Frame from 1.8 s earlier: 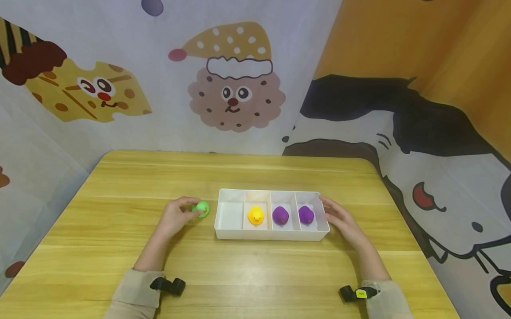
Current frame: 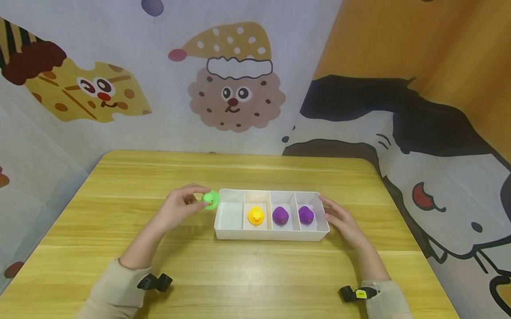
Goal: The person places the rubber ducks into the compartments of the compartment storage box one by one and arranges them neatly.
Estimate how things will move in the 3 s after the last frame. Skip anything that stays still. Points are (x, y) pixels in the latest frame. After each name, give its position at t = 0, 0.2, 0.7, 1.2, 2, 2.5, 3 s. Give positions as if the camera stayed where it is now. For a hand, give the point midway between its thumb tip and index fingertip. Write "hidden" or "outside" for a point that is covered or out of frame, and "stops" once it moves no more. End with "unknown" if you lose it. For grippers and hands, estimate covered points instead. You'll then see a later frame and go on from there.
green rubber duck: (211, 200) (215, 200) (225, 203) (230, 209) (231, 214) stops
left hand: (210, 198) (214, 199) (225, 202) (231, 209) (234, 213) stops

